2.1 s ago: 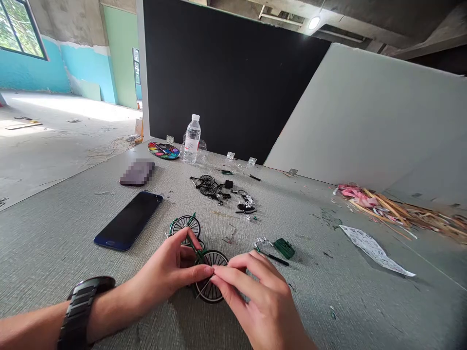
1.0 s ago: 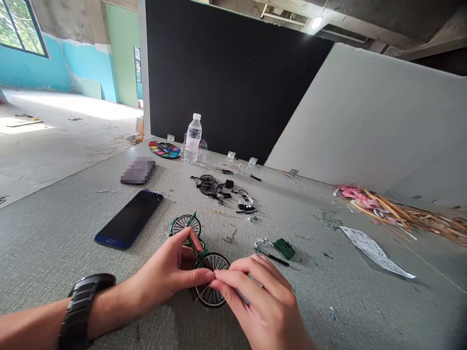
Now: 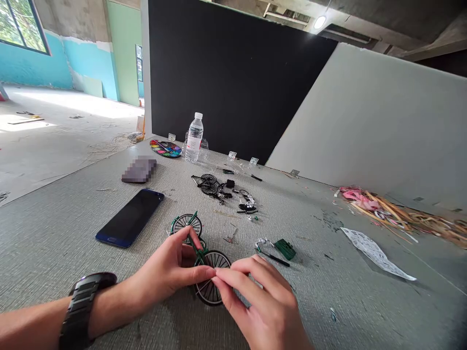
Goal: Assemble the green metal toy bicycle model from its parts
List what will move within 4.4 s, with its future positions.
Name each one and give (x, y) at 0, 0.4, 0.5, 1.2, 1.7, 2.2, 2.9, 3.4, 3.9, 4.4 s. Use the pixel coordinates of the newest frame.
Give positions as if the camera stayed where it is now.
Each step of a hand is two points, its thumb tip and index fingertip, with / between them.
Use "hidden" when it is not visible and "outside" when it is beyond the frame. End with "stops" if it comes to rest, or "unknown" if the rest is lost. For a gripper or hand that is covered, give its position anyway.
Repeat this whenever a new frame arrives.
toy bicycle front wheel with green fork: (212, 275) (212, 274) (212, 275) (212, 275) (211, 275) (210, 276) (210, 274) (210, 270) (209, 264) (206, 260)
left hand: (218, 269)/(197, 252) (218, 267)/(197, 251) (217, 267)/(197, 251) (217, 267)/(197, 251) (217, 268)/(196, 251) (216, 269)/(195, 251) (215, 266)/(196, 252) (213, 265)/(197, 251) (206, 270)/(197, 261) (204, 266)/(193, 259)
right hand: (224, 273)/(215, 274) (225, 273)/(215, 278) (225, 274)/(215, 278) (224, 272)/(213, 271) (225, 272)/(214, 272) (218, 272)/(213, 277) (222, 273)/(212, 274) (224, 274)/(212, 272) (229, 278)/(216, 275) (214, 268)/(211, 275)

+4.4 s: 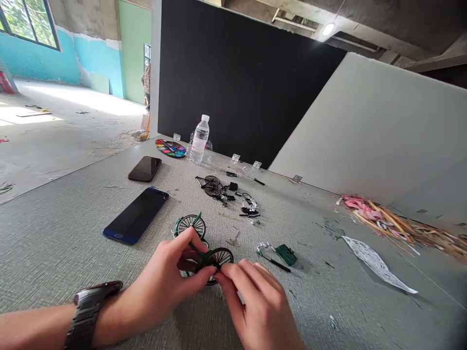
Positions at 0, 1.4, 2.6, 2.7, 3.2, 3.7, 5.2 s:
right hand: (225, 270)/(220, 277) (228, 281)/(218, 268) (229, 277)/(219, 271) (229, 275)/(218, 270) (230, 276)/(218, 269) (227, 274)/(220, 275) (225, 277)/(220, 270)

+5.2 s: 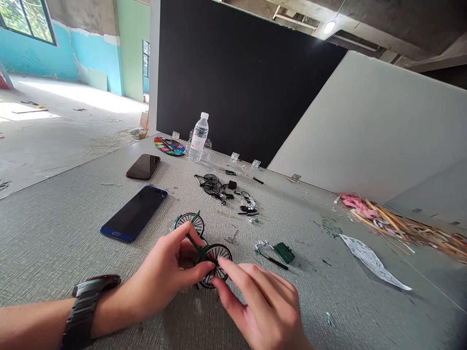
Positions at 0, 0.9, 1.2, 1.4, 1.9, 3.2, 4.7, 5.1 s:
toy bicycle front wheel with green fork: (215, 263) (220, 265) (216, 270) (217, 277) (219, 274) (220, 277) (224, 270) (221, 280)
left hand: (213, 265)/(200, 254) (227, 308)/(213, 271) (228, 315)/(207, 277) (223, 312)/(206, 285) (227, 303)/(210, 284) (220, 298)/(214, 288) (226, 270)/(219, 263) (228, 270)/(222, 269)
right hand: (224, 273)/(219, 266) (237, 268)/(228, 268) (233, 269)/(224, 275) (230, 268)/(224, 287) (231, 266)/(223, 279) (230, 259)/(227, 281) (234, 279)/(218, 278) (233, 299)/(214, 299)

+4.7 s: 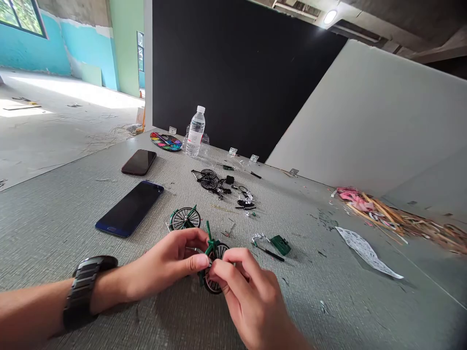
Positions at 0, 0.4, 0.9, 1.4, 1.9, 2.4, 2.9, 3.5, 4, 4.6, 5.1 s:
toy bicycle front wheel with green fork: (215, 261) (212, 270) (211, 272) (214, 268) (214, 269) (213, 269) (217, 274) (229, 258) (221, 259) (216, 260) (211, 266)
green toy bicycle frame with rear wheel: (185, 226) (185, 226) (185, 226) (185, 226) (185, 226) (185, 226) (185, 226) (185, 226) (202, 239) stops
left hand: (216, 260)/(211, 254) (218, 259)/(213, 260) (217, 259)/(212, 259) (211, 309)/(217, 233) (216, 276)/(221, 259) (217, 274)/(222, 258) (213, 270)/(210, 260) (209, 247)/(215, 241) (213, 256)/(216, 250) (212, 258)/(212, 250) (214, 259)/(203, 267)
right hand: (225, 269)/(210, 268) (223, 289)/(204, 288) (218, 277)/(209, 282) (225, 271)/(216, 279) (224, 271)/(218, 279) (223, 267)/(217, 274) (212, 284)/(209, 258) (231, 245)/(224, 245) (214, 270)/(216, 241) (230, 251)/(230, 253) (222, 256)/(221, 267)

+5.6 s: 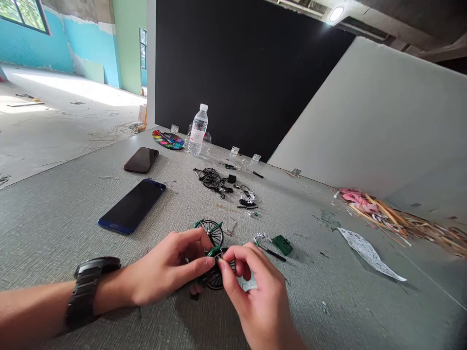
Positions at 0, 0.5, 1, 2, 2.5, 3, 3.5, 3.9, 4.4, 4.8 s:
toy bicycle front wheel with green fork: (215, 267) (214, 271) (214, 272) (222, 251) (232, 263) (266, 238) (273, 241) (270, 239) (259, 252) (268, 249)
green toy bicycle frame with rear wheel: (207, 243) (207, 243) (207, 243) (207, 243) (207, 243) (207, 243) (218, 261) (212, 234) stops
left hand: (220, 259)/(208, 266) (220, 257)/(207, 265) (221, 259)/(210, 268) (217, 241)/(209, 246) (224, 249)/(215, 253) (222, 262)/(223, 233) (203, 261)/(231, 247) (210, 228)/(203, 228) (208, 221)/(205, 225) (208, 225)/(209, 219)
right hand: (228, 259)/(226, 270) (225, 261)/(221, 272) (224, 262)/(220, 272) (243, 249)/(240, 238) (234, 271)/(222, 241) (263, 238)/(251, 237) (271, 238)/(256, 238) (269, 236)/(258, 237) (254, 246)/(249, 254) (260, 244)/(257, 253)

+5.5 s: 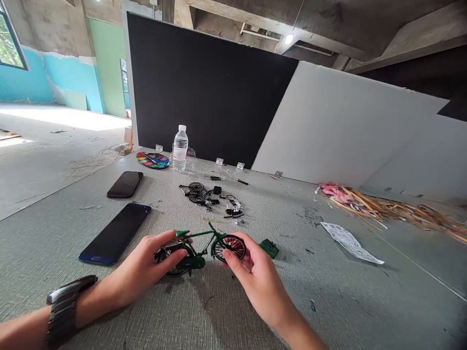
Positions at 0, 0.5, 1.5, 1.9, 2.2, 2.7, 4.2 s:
toy bicycle front wheel with green fork: (228, 247) (222, 256) (224, 260) (226, 260) (221, 259) (220, 259) (216, 260)
green toy bicycle frame with rear wheel: (185, 254) (186, 254) (187, 258) (187, 256) (184, 259) (186, 263) (184, 265)
left hand: (187, 251)/(187, 252) (188, 252)/(186, 249) (190, 258)/(187, 261) (190, 255)/(189, 255) (182, 253)/(196, 237) (184, 259)/(203, 254) (183, 256)/(196, 243)
right hand: (223, 249)/(222, 243) (241, 237)/(237, 236) (220, 248)/(218, 249) (214, 259)/(215, 244) (214, 259)/(209, 250) (214, 258)/(209, 251) (209, 271)/(209, 240)

